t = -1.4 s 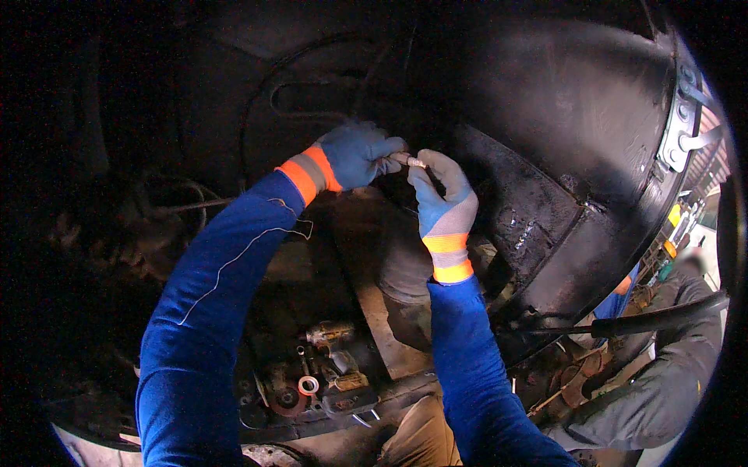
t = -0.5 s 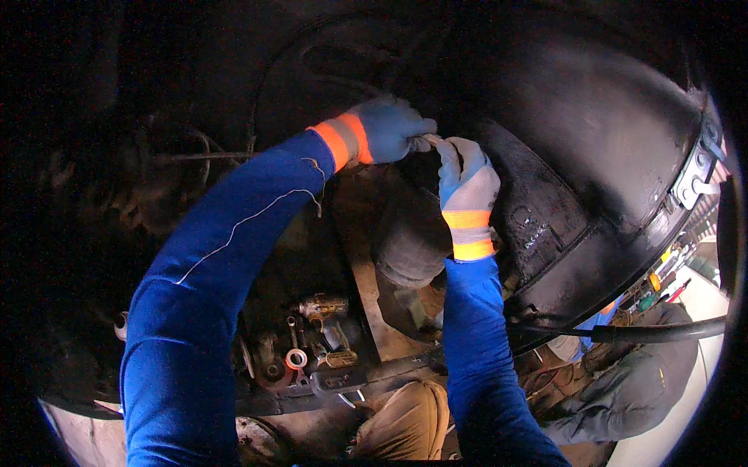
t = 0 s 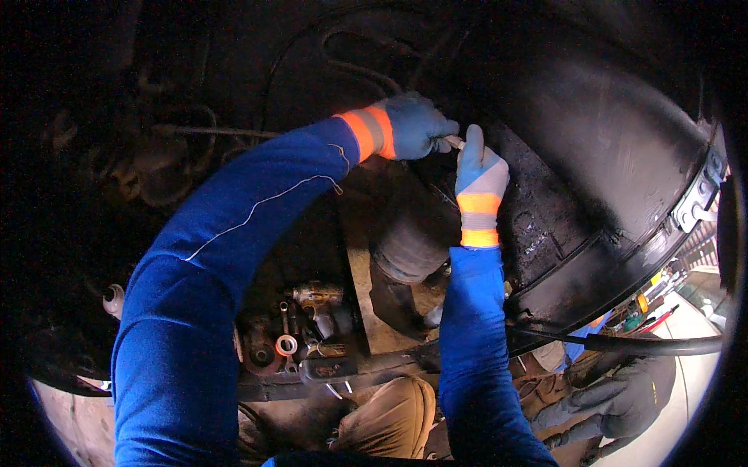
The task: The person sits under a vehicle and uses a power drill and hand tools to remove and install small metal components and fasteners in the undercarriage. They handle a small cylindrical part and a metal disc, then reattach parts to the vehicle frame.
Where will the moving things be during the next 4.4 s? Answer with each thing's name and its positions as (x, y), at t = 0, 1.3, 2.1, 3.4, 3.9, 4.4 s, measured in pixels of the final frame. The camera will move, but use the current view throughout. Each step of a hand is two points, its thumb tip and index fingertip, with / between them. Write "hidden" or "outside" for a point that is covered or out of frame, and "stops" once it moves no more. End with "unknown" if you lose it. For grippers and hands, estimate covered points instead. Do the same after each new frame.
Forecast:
small metal threaded fitting: (459, 144) (466, 135) (461, 133) (450, 137) (450, 130) (457, 142)
left hand: (443, 144)/(444, 139) (440, 131)/(446, 123) (447, 130)/(442, 128) (439, 137)/(434, 130) (443, 136)/(439, 131) (441, 140)/(439, 134)
right hand: (470, 130)/(462, 155) (461, 138)/(469, 132) (458, 141)/(466, 128) (444, 144)/(458, 136) (449, 135)/(457, 136) (448, 139)/(461, 142)

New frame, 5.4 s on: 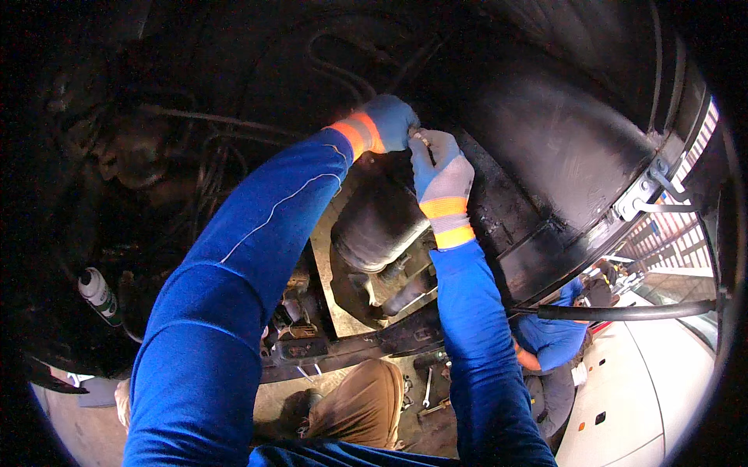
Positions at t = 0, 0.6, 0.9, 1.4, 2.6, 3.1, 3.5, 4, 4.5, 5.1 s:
black rubber hose with metal end: (404, 71) (414, 80) (412, 141) (436, 113) (436, 93) (440, 82) (429, 84) (420, 85) (422, 93) (420, 91)
small metal threaded fitting: (424, 140) (437, 163) (433, 162) (416, 192) hidden hidden hidden hidden hidden hidden
left hand: (410, 140)/(407, 136) (424, 145)/(413, 135) (416, 145)/(434, 135) (409, 158)/(420, 154) (433, 112)/(430, 124) (445, 75)/(440, 95) (422, 89)/(426, 103) (412, 90)/(410, 108) (413, 102)/(411, 120) (415, 94)/(419, 117)
right hand: (420, 141)/(425, 139) (446, 165)/(440, 163) (435, 167)/(437, 156) (414, 186)/(410, 185) (395, 169)/(397, 176) (400, 161)/(399, 166) (407, 172)/(404, 168) (412, 174)/(395, 174) (395, 169)/(390, 171) (366, 217)/(369, 212)

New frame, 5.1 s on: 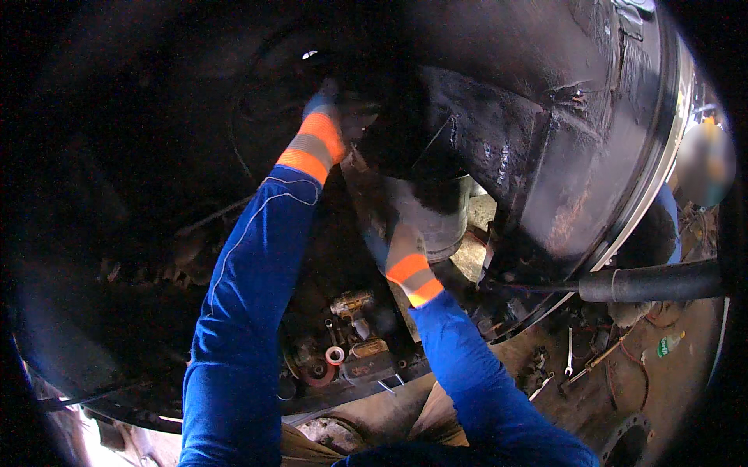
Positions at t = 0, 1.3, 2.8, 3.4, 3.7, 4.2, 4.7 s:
left hand: (332, 79)/(365, 89) (334, 86)/(357, 98) (335, 88)/(353, 98) (337, 87)/(353, 94) (334, 85)/(357, 99) (334, 86)/(351, 96) (337, 83)/(355, 89)
right hand: (370, 222)/(377, 213) (381, 184)/(394, 177) (383, 256)/(378, 254) (387, 188)/(392, 172) (389, 187)/(399, 170) (383, 181)/(393, 173) (384, 176)/(378, 168)

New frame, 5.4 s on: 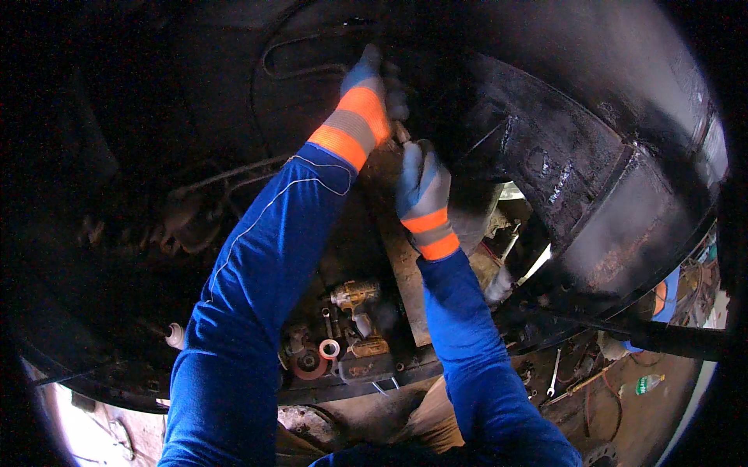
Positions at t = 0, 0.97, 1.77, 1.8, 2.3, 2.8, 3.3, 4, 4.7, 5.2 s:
black rubber hose with metal end: (382, 41) (416, 59) (384, 54) (384, 53) (385, 51) (388, 55) (381, 48) (369, 42) (358, 77) (359, 72)
small metal threaded fitting: (407, 142) (409, 146) (357, 146) (355, 144) (359, 134) (359, 137) (352, 132) (333, 129) (333, 154) (341, 151)
left hand: (371, 48)/(396, 68) (405, 116)/(403, 130) (349, 136)/(365, 136) (347, 135)/(364, 136) (348, 130)/(366, 136) (358, 144)/(365, 154) (352, 139)/(358, 146) (331, 139)/(340, 148) (328, 155)/(343, 165) (333, 158)/(348, 165)
right hand: (410, 149)/(409, 152) (410, 150)/(395, 161) (391, 135)/(380, 118) (385, 131)/(372, 115) (374, 110)/(354, 112) (370, 126)/(361, 127) (365, 115)/(354, 117) (339, 113)/(333, 112) (345, 141)/(335, 134) (353, 137)/(336, 141)

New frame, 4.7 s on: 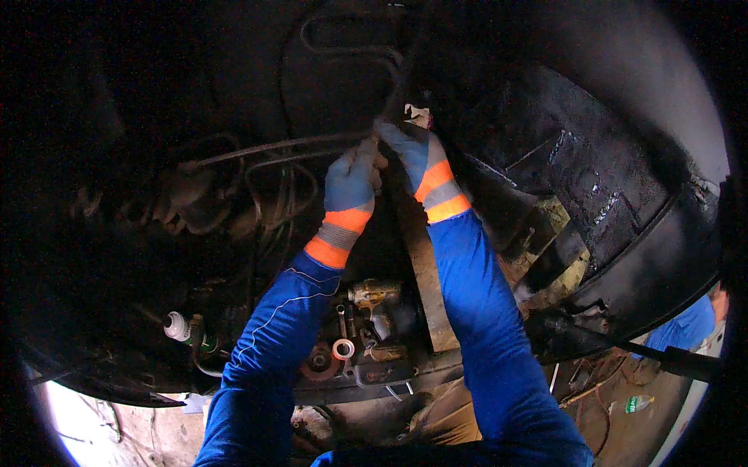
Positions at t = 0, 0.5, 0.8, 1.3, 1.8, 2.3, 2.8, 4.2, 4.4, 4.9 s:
black rubber hose with metal end: (409, 61) (414, 56) (415, 60) (424, 56) (425, 49) (443, 37) (429, 44) (440, 33) (439, 43) (439, 36)
small metal threaded fitting: (374, 140) (383, 138) (380, 141) (397, 135) (396, 130) (397, 132) (388, 147) (397, 132) (395, 140) (399, 133)
left hand: (369, 141)/(382, 154) (374, 144)/(389, 154) (381, 146)/(386, 159) (393, 140)/(403, 149) (399, 137)/(408, 144) (403, 142)/(391, 143) (396, 158)/(382, 160) (399, 147)/(389, 151) (404, 149)/(391, 153) (404, 146)/(396, 154)
right hand: (388, 127)/(376, 118) (399, 124)/(379, 126) (394, 130)/(380, 128) (415, 118)/(383, 115) (413, 113)/(386, 117) (414, 118)/(390, 112) (401, 134)/(385, 126) (412, 123)/(391, 120) (410, 125)/(391, 119) (417, 121)/(393, 114)

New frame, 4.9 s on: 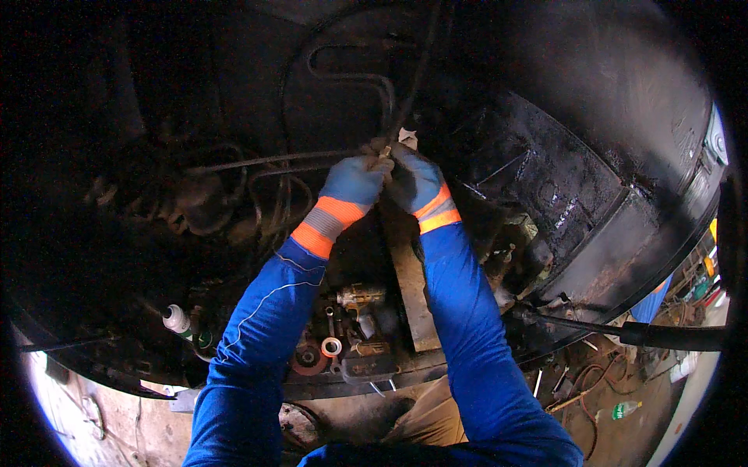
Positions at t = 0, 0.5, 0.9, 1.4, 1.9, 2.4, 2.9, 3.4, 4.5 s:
black rubber hose with metal end: (421, 72) (417, 76) (419, 76) (415, 64) (423, 70) (433, 65) (476, 45) (448, 65) (503, 120)
small metal threaded fitting: (383, 154) (376, 169) (373, 171) (376, 155) (375, 163) (390, 153) hidden hidden hidden
left hand: (387, 165)/(381, 172) (378, 170)/(369, 173) (381, 171)/(371, 173) (386, 161)/(374, 167) (385, 164)/(374, 167) (393, 174)/(386, 173) (310, 374)/(316, 367) (314, 391)/(320, 385) (307, 383)/(311, 382)
right hand: (399, 144)/(379, 138) (383, 152)/(376, 148) (388, 147)/(375, 141) (395, 145)/(377, 139) (394, 146)/(378, 141) (410, 132)/(394, 128) (469, 115)/(436, 108) (450, 149)/(433, 157) (367, 355)/(356, 346)

